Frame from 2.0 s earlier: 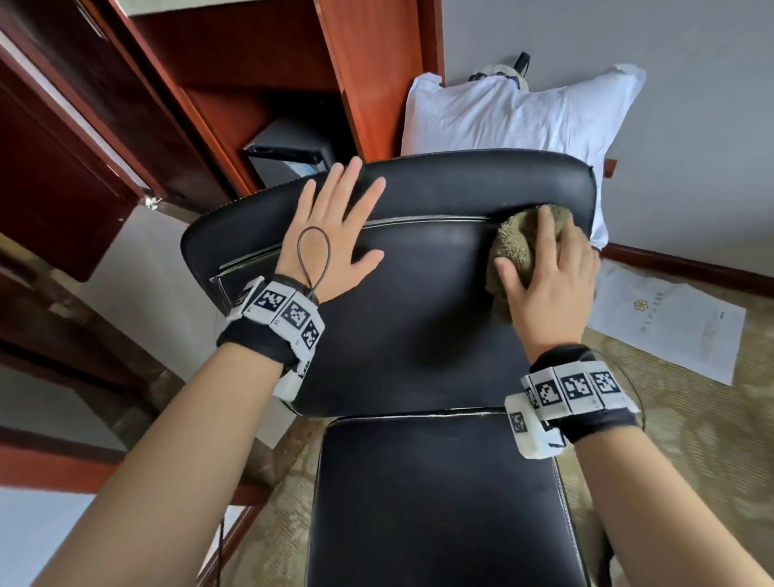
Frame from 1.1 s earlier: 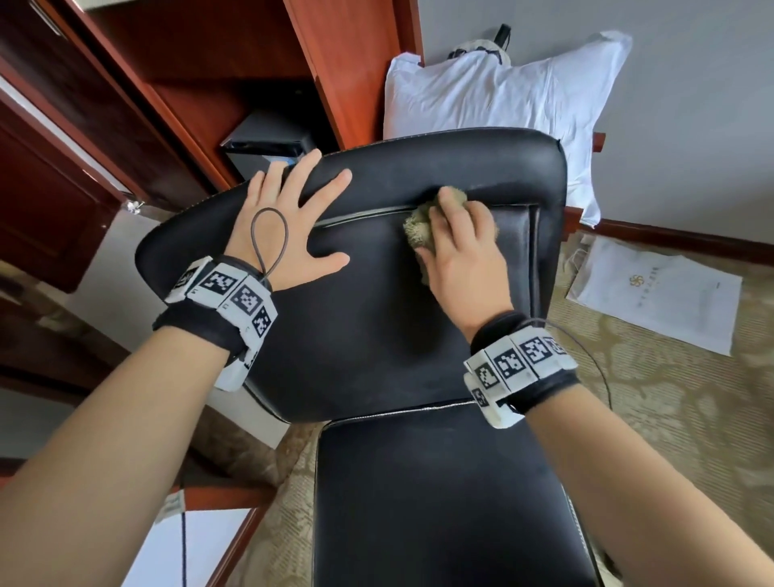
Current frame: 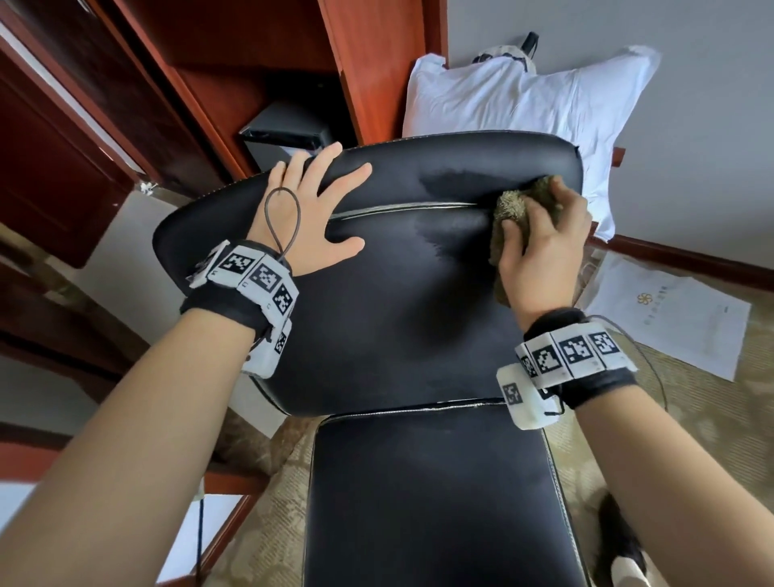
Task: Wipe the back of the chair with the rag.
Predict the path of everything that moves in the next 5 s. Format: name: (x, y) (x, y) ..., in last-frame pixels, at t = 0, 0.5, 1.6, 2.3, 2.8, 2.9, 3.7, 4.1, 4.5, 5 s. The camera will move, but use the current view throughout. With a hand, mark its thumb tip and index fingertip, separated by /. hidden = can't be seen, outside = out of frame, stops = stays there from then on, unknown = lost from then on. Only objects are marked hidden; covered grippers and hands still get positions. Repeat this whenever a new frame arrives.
olive green rag: (520, 220) (442, 213) (282, 245) (307, 235) (202, 293) (210, 292) (325, 239) (143, 337) (192, 307) (220, 280)
black leather office chair: (405, 341) (359, 358) (280, 412) (269, 415) (267, 422) (265, 424) (255, 437) (245, 448) (243, 453) (256, 444)
left hand: (359, 238)/(359, 169) (271, 261)/(261, 195) (169, 359)/(129, 271) (175, 355)/(134, 268) (180, 357)/(131, 270) (176, 356)/(133, 270) (101, 402)/(1, 332) (108, 411)/outside (100, 417)/outside (115, 415)/(6, 336)
right hand: (514, 223)/(523, 205) (435, 215)/(442, 195) (284, 258)/(287, 241) (309, 243)/(312, 227) (205, 316)/(210, 296) (204, 321)/(215, 291) (311, 228)/(335, 211) (132, 365)/(153, 338) (188, 324)/(191, 295) (212, 301)/(226, 282)

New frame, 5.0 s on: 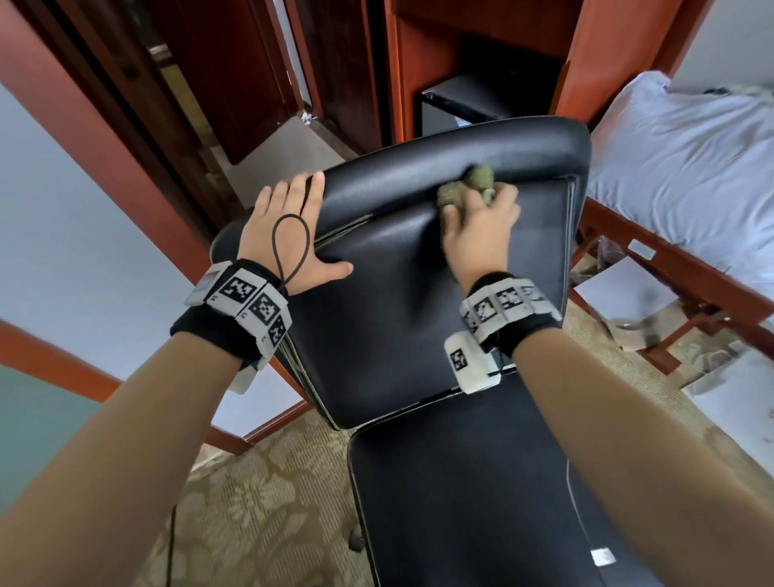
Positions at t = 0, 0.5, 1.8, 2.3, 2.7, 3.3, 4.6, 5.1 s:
olive green rag: (463, 194) (553, 193) (555, 185) (558, 203) (423, 219) (393, 227) (362, 235) (332, 261)
black leather office chair: (438, 338) (441, 334) (445, 335) (437, 342) (424, 349) (410, 361) (360, 418) (346, 445)
left hand: (349, 263)/(315, 170) (346, 260)/(314, 172) (350, 266)/(319, 170) (316, 276)/(287, 191) (307, 280)/(267, 195) (300, 291)/(265, 198) (276, 316)/(232, 229) (256, 350)/(208, 254)
right hand: (453, 208)/(461, 199) (543, 200)/(556, 180) (546, 195)/(556, 182) (557, 192)/(591, 173) (407, 226)/(425, 212) (381, 231)/(401, 210) (356, 235)/(364, 219) (334, 270)/(324, 249)

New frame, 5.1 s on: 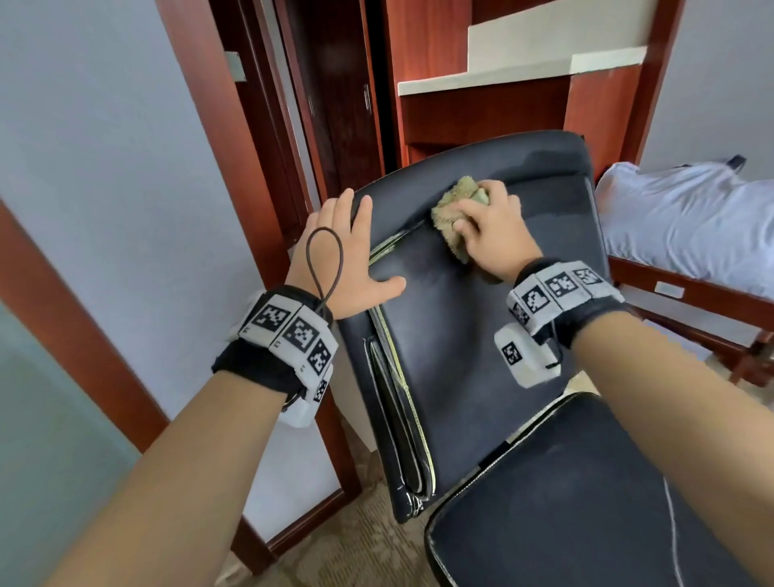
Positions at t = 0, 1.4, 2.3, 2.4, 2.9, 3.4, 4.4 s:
olive green rag: (457, 214) (423, 239) (517, 184) (502, 191) (468, 204) (513, 186) (446, 221)
black leather office chair: (502, 382) (508, 383) (511, 363) (511, 365) (517, 374) stops
left hand: (405, 278)/(363, 193) (405, 281)/(367, 194) (413, 266)/(367, 203) (415, 266)/(368, 198) (406, 263)/(370, 193) (404, 258)/(373, 188) (389, 283)/(365, 195)
right hand: (462, 219)/(446, 207) (421, 251)/(413, 231) (525, 187)/(518, 181) (507, 192)/(499, 185) (466, 207)/(459, 197) (518, 181)/(517, 180) (443, 223)/(437, 210)

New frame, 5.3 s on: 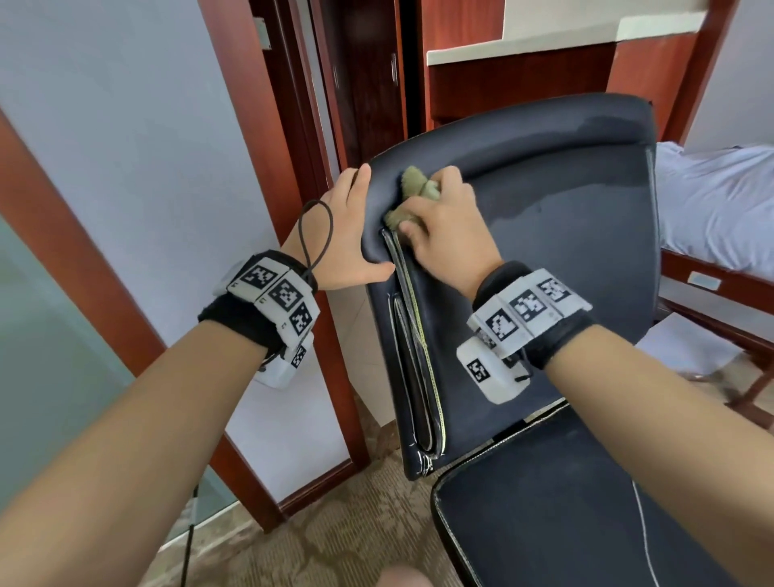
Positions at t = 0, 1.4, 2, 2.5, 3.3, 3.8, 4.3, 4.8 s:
olive green rag: (411, 200) (402, 209) (445, 186) (491, 170) (637, 149) (609, 147) (684, 165) (637, 169)
black leather office chair: (526, 345) (533, 317) (571, 269) (596, 257) (606, 260) (605, 262) (601, 267) (596, 286)
left hand: (392, 268)/(361, 167) (403, 260)/(355, 185) (427, 225)/(376, 177) (475, 208)/(398, 150) (467, 198)/(403, 147) (471, 202)/(399, 151) (459, 193)/(395, 150) (451, 190)/(391, 146)
right hand: (406, 219)/(403, 212) (403, 232)/(393, 226) (451, 202)/(437, 198) (483, 202)/(484, 183) (627, 149)/(625, 140) (605, 136)/(600, 130) (690, 145)/(688, 157) (642, 150)/(641, 143)

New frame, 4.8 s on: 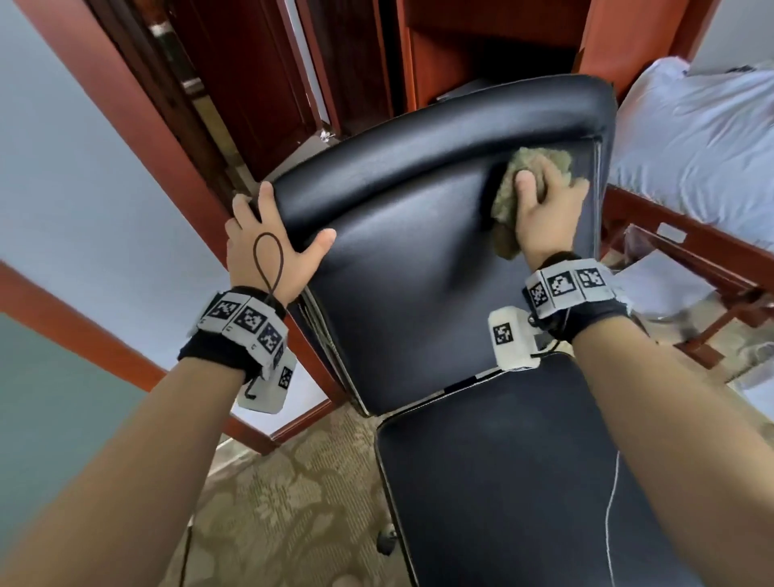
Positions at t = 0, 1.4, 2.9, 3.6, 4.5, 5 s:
olive green rag: (525, 189) (246, 411) (211, 412) (224, 425) (286, 452) (245, 441)
black leather office chair: (466, 317) (330, 495) (324, 479) (320, 511) (295, 519) (299, 518)
left hand: (325, 229)/(262, 183) (97, 367)/(141, 313) (148, 408)/(137, 346) (159, 410)/(129, 351) (166, 408)/(135, 346) (159, 409)/(134, 350)
right hand: (526, 172)/(536, 156) (218, 406)/(216, 379) (212, 437)/(198, 404) (216, 440)/(197, 408) (278, 453)/(263, 425) (246, 447)/(225, 421)

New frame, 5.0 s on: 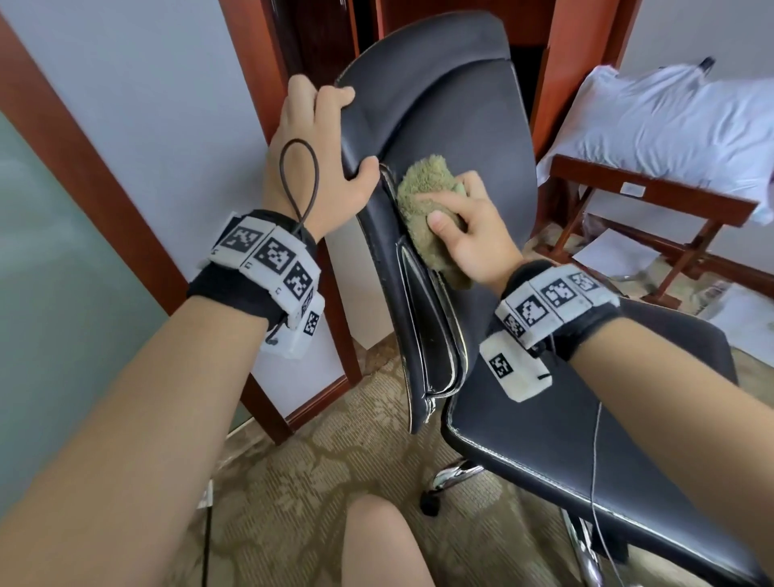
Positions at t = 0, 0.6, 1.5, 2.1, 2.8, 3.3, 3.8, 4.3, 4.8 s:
olive green rag: (429, 208) (444, 170) (425, 193) (446, 183) (472, 298) (412, 157) (456, 277) (473, 305) (466, 299)
black leather office chair: (490, 269) (506, 275) (493, 269) (496, 272) (500, 273) (497, 269) (491, 266) (494, 261) (498, 262)
left hand: (368, 157)/(341, 104) (379, 156)/(343, 90) (368, 143)/(343, 90) (373, 153)/(347, 92) (370, 154)/(346, 93) (366, 154)/(341, 96) (385, 195)/(336, 127) (397, 252)/(365, 198) (415, 260)/(397, 208)
right hand: (431, 214)/(409, 190) (438, 175)/(419, 155) (421, 199)/(402, 180) (438, 184)/(425, 154) (462, 308)/(451, 288) (392, 176)/(388, 151) (444, 292)/(438, 266) (457, 312)/(455, 288) (452, 308)/(451, 282)

